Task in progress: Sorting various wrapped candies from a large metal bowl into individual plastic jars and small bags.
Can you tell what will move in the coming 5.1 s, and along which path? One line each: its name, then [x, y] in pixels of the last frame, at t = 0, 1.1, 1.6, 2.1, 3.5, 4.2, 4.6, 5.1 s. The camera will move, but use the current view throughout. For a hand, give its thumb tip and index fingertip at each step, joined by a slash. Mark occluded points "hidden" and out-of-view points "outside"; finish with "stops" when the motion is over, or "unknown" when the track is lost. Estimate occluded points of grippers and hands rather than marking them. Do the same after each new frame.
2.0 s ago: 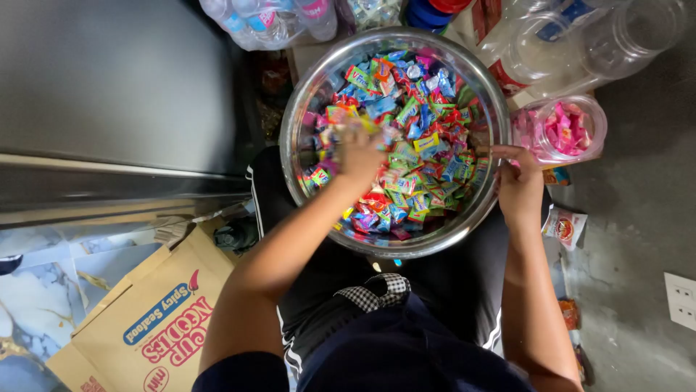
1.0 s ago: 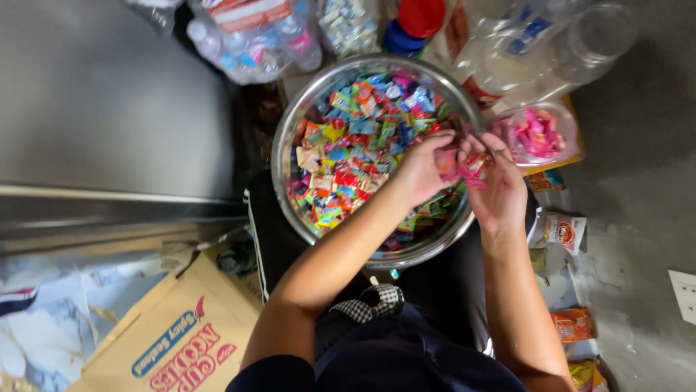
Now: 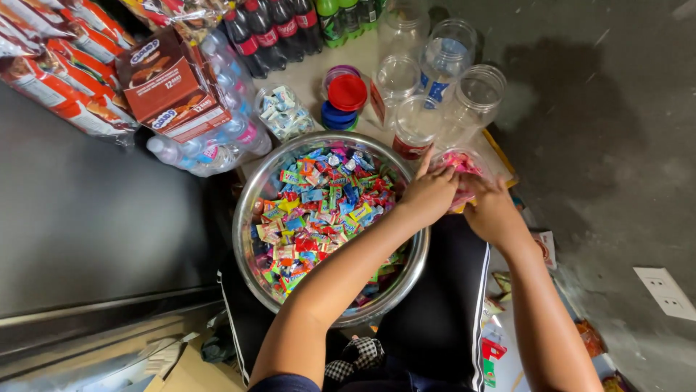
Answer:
clear jar of pink candies: [460, 172] [460, 172] [460, 172] [448, 187] [442, 197] stops
red jar lid: [347, 93] [350, 96] [323, 102] [432, 146] [451, 177] [454, 169] [450, 181] [450, 175]
left hand: [450, 185]/[454, 170] [344, 102]/[350, 97] [346, 103]/[350, 97] [415, 133]/[411, 114] [448, 217]/[428, 159] stops
right hand: [467, 206]/[464, 177] [452, 212]/[446, 188] [448, 211]/[442, 185] [457, 208]/[451, 187] [457, 217]/[437, 159] [440, 192]/[480, 147] [451, 218]/[435, 163] [443, 209]/[446, 153]

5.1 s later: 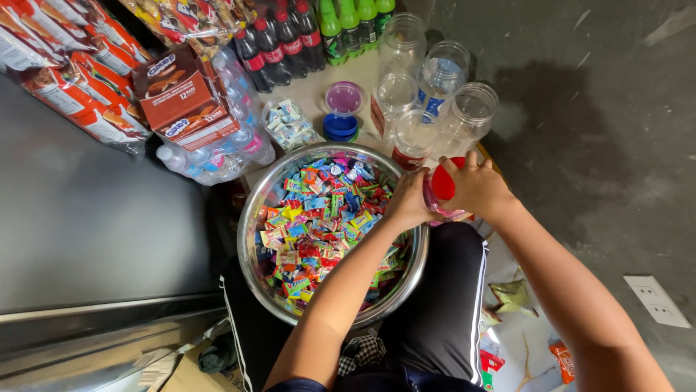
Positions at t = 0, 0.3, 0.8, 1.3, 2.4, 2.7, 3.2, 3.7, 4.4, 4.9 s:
clear jar of pink candies: [439, 203] [440, 201] [442, 205] [438, 203] [445, 198] [410, 133] [238, 24] [243, 75] stops
red jar lid: [447, 180] [449, 176] [448, 180] [449, 188] [465, 175] [455, 100] outside [245, 49] [240, 56] [240, 56]
clear plastic lid: [344, 98] [344, 98] [344, 98] [344, 98] [344, 98] [344, 98] [344, 98] [342, 95] [339, 91] [309, 80]
left hand: [443, 218]/[426, 167] [444, 219]/[426, 168] [445, 221]/[428, 169] [448, 222]/[430, 173] [443, 225]/[430, 161] [395, 174]/[377, 109] [294, 103]/[274, 74] [306, 137]/[284, 109] [288, 131]/[245, 105] [287, 129]/[247, 109]
right hand: [441, 210]/[443, 157] [433, 196]/[470, 152] [436, 209]/[455, 156] [448, 223]/[435, 170] [446, 205]/[471, 153] [448, 150]/[470, 64] [264, 33]/outside [242, 69]/[257, 24] [330, 107]/[344, 70] [312, 104]/[315, 50]

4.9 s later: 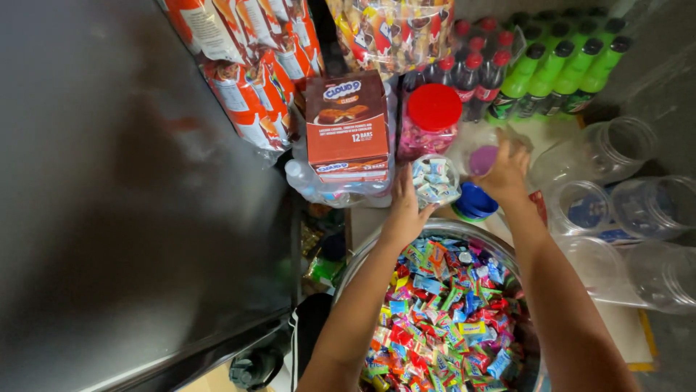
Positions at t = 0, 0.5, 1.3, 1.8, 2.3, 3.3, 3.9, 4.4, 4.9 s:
clear plastic lid: [475, 149] [429, 183] [425, 180] [439, 177] [436, 187] [497, 174] stops
blue jar lid: [475, 200] [475, 200] [475, 200] [475, 200] [475, 200] [475, 200] [456, 160] [437, 172] [431, 174]
left hand: [437, 203]/[406, 163] [438, 208]/[404, 168] [436, 214]/[402, 171] [432, 212]/[420, 183] [433, 216]/[420, 183] [432, 206]/[423, 180] [432, 206]/[407, 167] stops
right hand: [469, 180]/[507, 128] [433, 215]/[419, 160] [417, 207]/[419, 163] [435, 182]/[458, 151] [444, 221]/[427, 167] [465, 209]/[475, 189] [487, 160]/[483, 156] [435, 181]/[441, 147] [428, 202]/[426, 146]

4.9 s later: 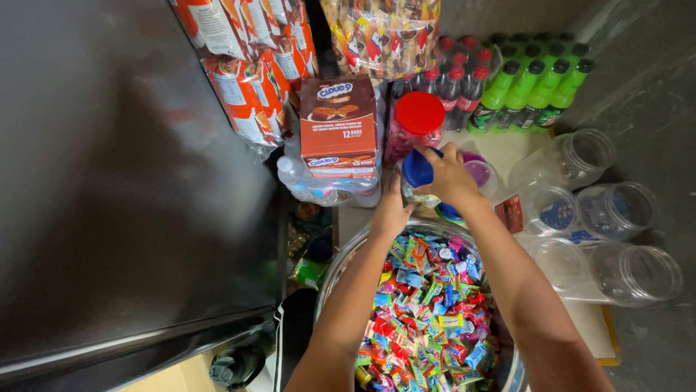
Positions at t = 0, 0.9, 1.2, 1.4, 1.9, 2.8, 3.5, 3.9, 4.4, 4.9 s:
purple jar lid: [474, 169] [474, 169] [474, 169] [473, 157] [461, 151] [424, 158] [413, 162] [411, 170] [414, 167] [415, 165]
blue jar lid: [421, 167] [483, 182] [479, 186] stops
clear jar of white and blue candies: [418, 189] [421, 175] [420, 175] [418, 176] [417, 172] [417, 184] [413, 187] stops
left hand: [419, 203]/[396, 165] [417, 199]/[394, 161] [416, 201]/[394, 162] [413, 202]/[391, 163] [412, 198]/[391, 161] [406, 199]/[396, 155] stops
right hand: [417, 196]/[416, 143] [446, 205]/[452, 190] [456, 183]/[447, 167] [450, 176]/[453, 158] [473, 153]/[470, 150] [446, 166]/[447, 144] [414, 187]/[407, 136] [415, 196]/[394, 154] [412, 183]/[417, 143] [422, 189]/[415, 140]

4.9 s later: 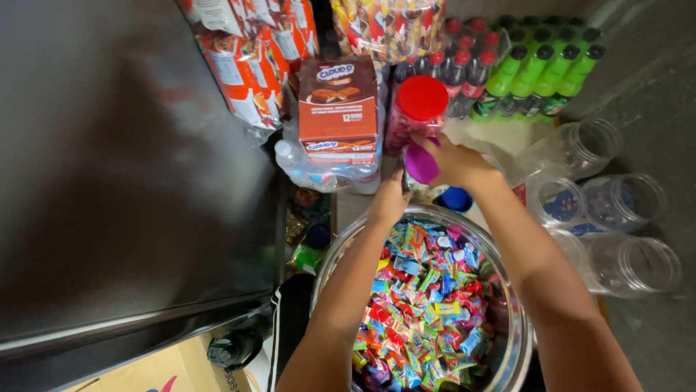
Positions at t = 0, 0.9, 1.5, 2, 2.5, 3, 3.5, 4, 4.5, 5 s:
purple jar lid: [422, 161] [422, 162] [412, 154] stops
clear jar of white and blue candies: [421, 186] [421, 187] [409, 176] [403, 174] stops
tall clear plastic jar: [628, 265] [628, 265] [628, 265] [628, 265] [628, 265] [622, 269] [602, 322] [576, 347] [586, 332] [586, 332]
left hand: [412, 192]/[403, 168] [412, 192]/[403, 167] [407, 187]/[391, 170] [400, 184]/[385, 164] [400, 203]/[386, 190] outside/[456, 389] outside outside [387, 313]/[390, 307] [386, 320]/[390, 308]
right hand: [428, 186]/[423, 135] [426, 184]/[422, 134] [406, 180]/[421, 131] [440, 186]/[457, 163] [572, 252]/[573, 241] [613, 302]/[634, 277] [609, 350]/[638, 348] [568, 380]/[587, 377] [475, 342]/[478, 331] [449, 336]/[453, 328]

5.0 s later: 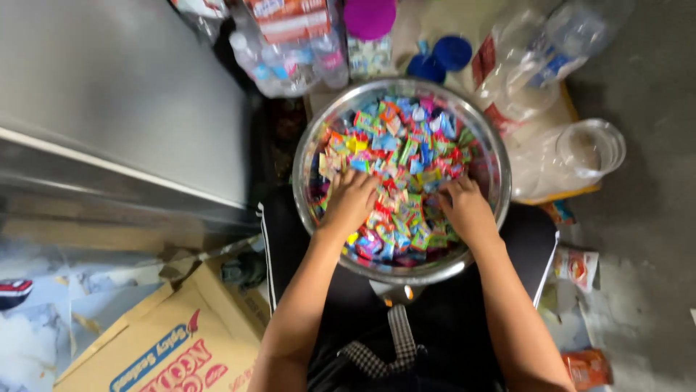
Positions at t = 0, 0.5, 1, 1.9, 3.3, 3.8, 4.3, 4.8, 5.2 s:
handful of red wrapped candies: hidden hidden hidden [403, 181] hidden [519, 180] stops
left hand: [376, 196]/[378, 184] [376, 191]/[367, 181] [370, 189]/[374, 183] [376, 192]/[368, 194] [630, 149]/[633, 133] [437, 113]/[439, 96] [421, 162]/[422, 152] [428, 178]/[424, 169] [401, 153]/[393, 153]
right hand: [439, 200]/[443, 193] [438, 201]/[444, 192] [446, 190]/[443, 183] [406, 174]/[410, 172] [672, 162]/[675, 154] [554, 156]/[556, 152] [459, 176]/[457, 159] [441, 174]/[443, 169] [448, 167]/[452, 169]

